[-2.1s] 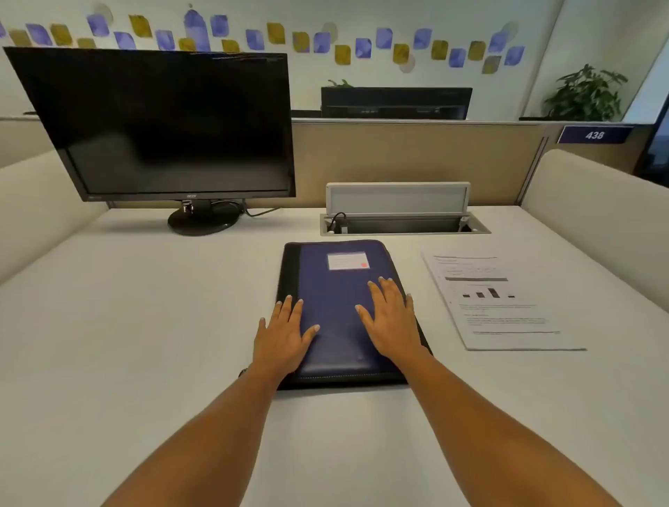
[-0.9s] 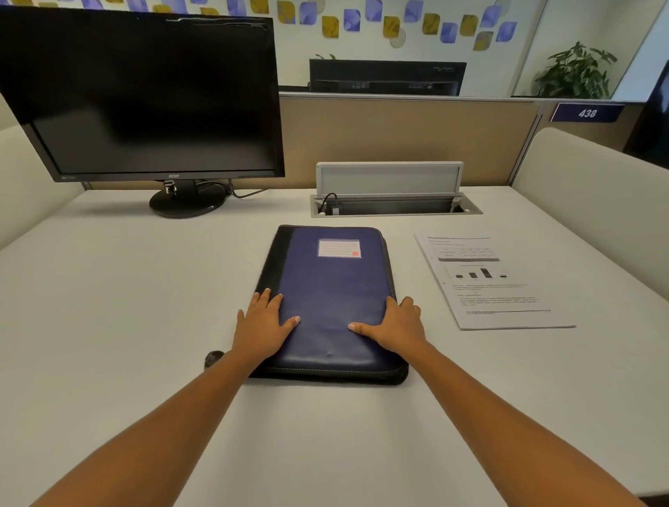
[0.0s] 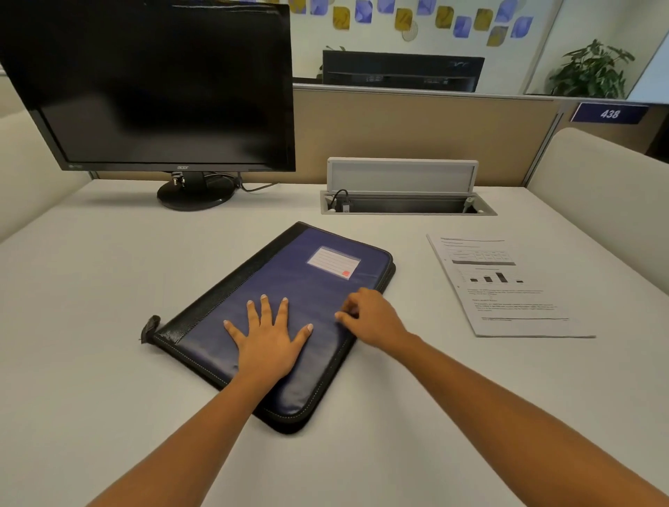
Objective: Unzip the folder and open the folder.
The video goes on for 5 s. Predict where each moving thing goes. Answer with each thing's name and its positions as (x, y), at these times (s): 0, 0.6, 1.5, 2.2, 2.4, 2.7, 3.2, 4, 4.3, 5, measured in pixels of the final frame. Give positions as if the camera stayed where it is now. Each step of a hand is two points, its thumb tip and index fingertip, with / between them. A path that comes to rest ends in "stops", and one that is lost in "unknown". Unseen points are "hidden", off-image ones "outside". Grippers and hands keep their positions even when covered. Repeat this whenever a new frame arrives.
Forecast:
blue zippered document folder: (289, 309) (285, 313) (270, 314) (251, 318) (251, 319) (251, 317) (250, 319) (259, 316) stops
left hand: (308, 322)/(283, 292) (308, 324)/(283, 292) (261, 310)/(259, 288) (316, 308)/(298, 282) (319, 306)/(301, 281) (318, 308)/(301, 281) (318, 308)/(300, 282) (324, 309)/(307, 282) (349, 307)/(317, 280) (382, 316)/(343, 277)
right hand: (337, 312)/(345, 313) (357, 267)/(372, 245) (365, 322)/(392, 302) (374, 309)/(384, 328) (383, 292)/(384, 290) (375, 277)/(377, 269) (370, 263)/(363, 265) (382, 276)/(377, 277) (382, 277)/(377, 273) (380, 271)/(376, 270)

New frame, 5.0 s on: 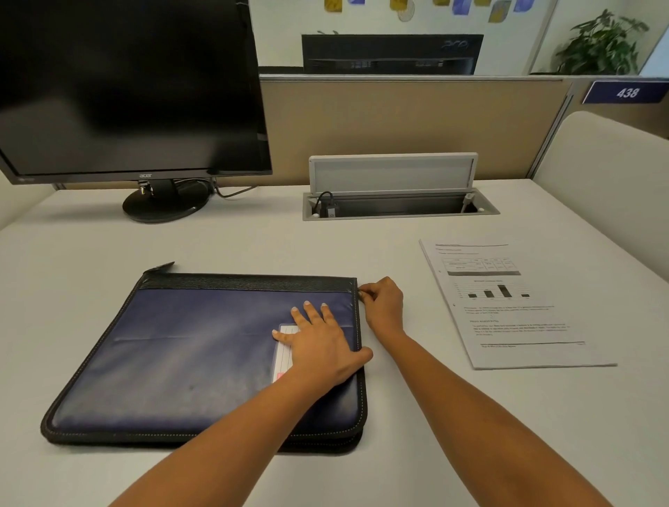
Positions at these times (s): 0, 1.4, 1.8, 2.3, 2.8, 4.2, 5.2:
blue zippered document folder: (218, 353) (218, 352) (216, 352) (213, 347) (219, 348) (219, 342) (237, 339)
left hand: (365, 346)/(321, 299) (351, 336)/(336, 317) (347, 330)/(330, 333) (346, 326)/(330, 321) (347, 387)/(332, 321) (336, 405)/(333, 336) (325, 376)/(321, 334)
right hand: (364, 289)/(360, 287) (367, 297)/(364, 296) (367, 288)/(362, 286) (363, 310)/(358, 309) (362, 309)/(357, 309) (373, 374)/(369, 373) (399, 354)/(396, 353)

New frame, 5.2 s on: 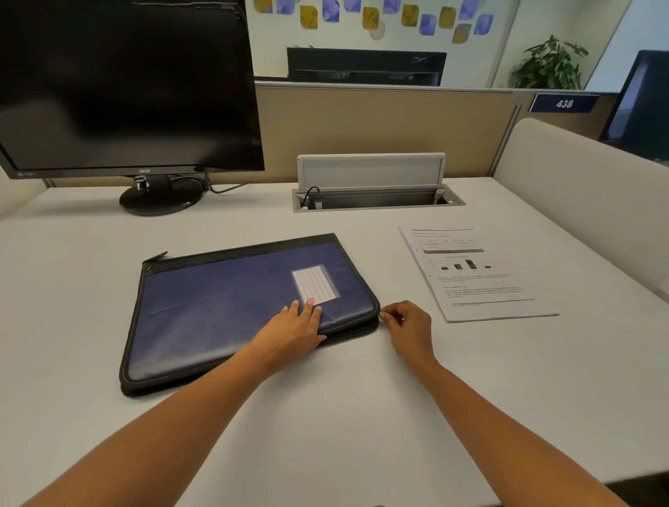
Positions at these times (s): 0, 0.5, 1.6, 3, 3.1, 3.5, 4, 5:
left hand: (324, 334)/(317, 301) (321, 335)/(315, 305) (328, 332)/(317, 303) (327, 334)/(317, 303) (327, 334)/(317, 304) (329, 331)/(315, 307) (357, 312)/(339, 306) (356, 318)/(343, 296)
right hand: (385, 313)/(383, 313) (384, 314)/(382, 315) (383, 317)/(382, 319) (383, 316)/(383, 318) (383, 319)/(383, 321) (382, 321)/(384, 322) (383, 318)/(383, 319) (376, 325)/(377, 325)

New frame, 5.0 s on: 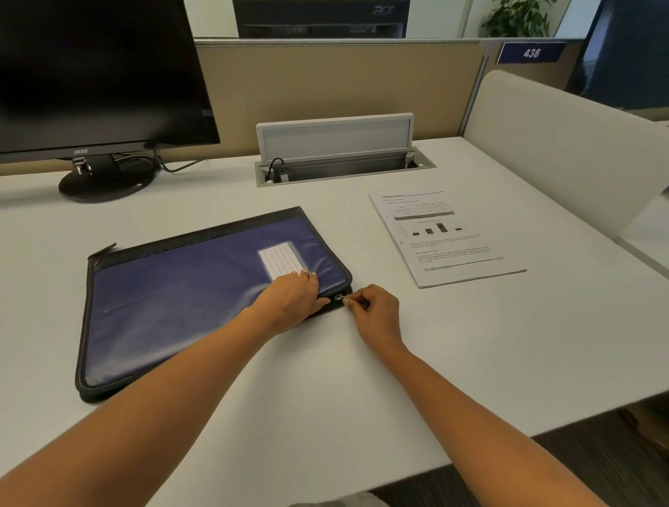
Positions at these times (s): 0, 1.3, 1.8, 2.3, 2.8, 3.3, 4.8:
left hand: (327, 292)/(313, 271) (313, 297)/(301, 276) (316, 297)/(304, 276) (316, 295)/(303, 274) (316, 297)/(304, 275) (316, 297)/(299, 285) (271, 321)/(266, 281)
right hand: (347, 297)/(349, 298) (349, 295)/(351, 297) (340, 302)/(340, 305) (341, 302)/(342, 306) (336, 303)/(339, 306) (334, 297)/(341, 314) (317, 302)/(324, 314)

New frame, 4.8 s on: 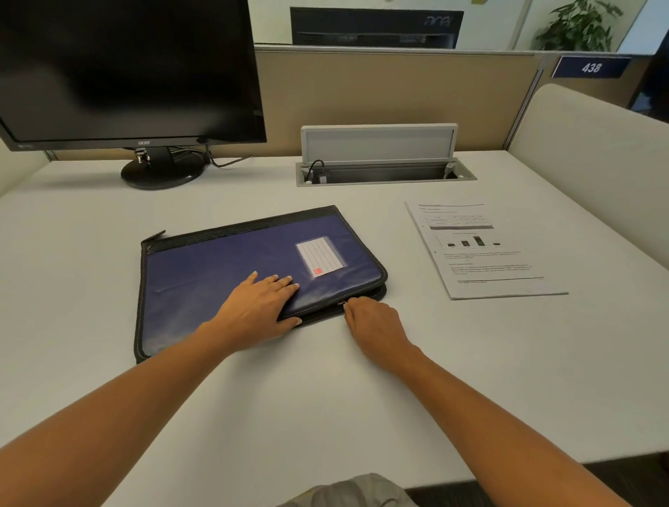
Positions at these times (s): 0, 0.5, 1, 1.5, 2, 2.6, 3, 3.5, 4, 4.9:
blue zippered document folder: (255, 276) (269, 267) (274, 267) (277, 264) (277, 260) (278, 262) (279, 262) (280, 259) stops
left hand: (302, 315)/(300, 276) (320, 297)/(306, 273) (331, 285)/(313, 283) (335, 275)/(322, 281) (332, 273)/(321, 280) (318, 306)/(302, 264) (315, 301)/(301, 267) (318, 294)/(302, 263) (302, 316)/(296, 274) (287, 343)/(288, 292)
right hand: (348, 302)/(353, 314) (376, 273)/(377, 290) (375, 269)/(372, 268) (351, 287)/(348, 286) (343, 292)/(339, 289) (345, 290)/(341, 290) (338, 294)/(334, 295) (319, 315)/(312, 315) (315, 317)/(316, 317) (315, 306)/(322, 317)

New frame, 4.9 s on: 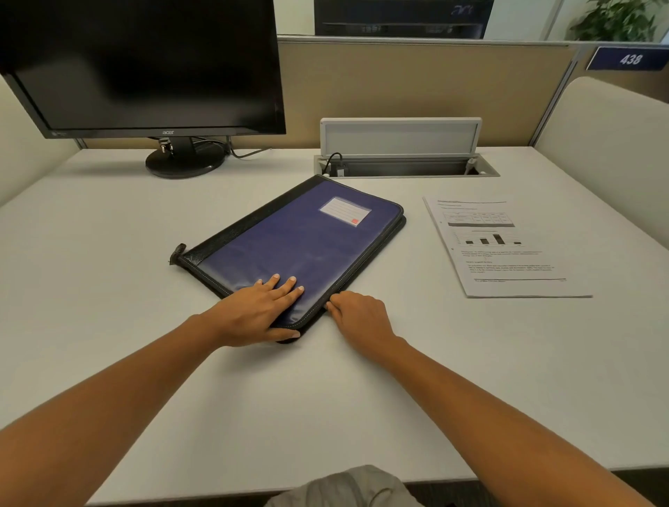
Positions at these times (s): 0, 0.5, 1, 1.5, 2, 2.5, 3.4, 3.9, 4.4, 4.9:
blue zippered document folder: (296, 247) (295, 239) (296, 238) (307, 235) (317, 240) (318, 237) (300, 239) (267, 239) (232, 247) (230, 250)
left hand: (300, 332)/(302, 282) (320, 313)/(315, 270) (284, 302)/(292, 267) (345, 295)/(337, 262) (378, 285)/(355, 280) (374, 275)/(350, 282) (277, 195)/(276, 194) (172, 199)/(189, 235) (58, 249)/(101, 241) (71, 312)/(86, 319)
right hand: (328, 298)/(335, 309) (318, 313)/(325, 320) (327, 309)/(336, 323) (379, 301)/(384, 318) (369, 301)/(371, 311) (326, 307)/(331, 312) (254, 337)/(256, 342) (239, 342)/(252, 347) (310, 292)/(315, 287) (317, 297)/(317, 282)

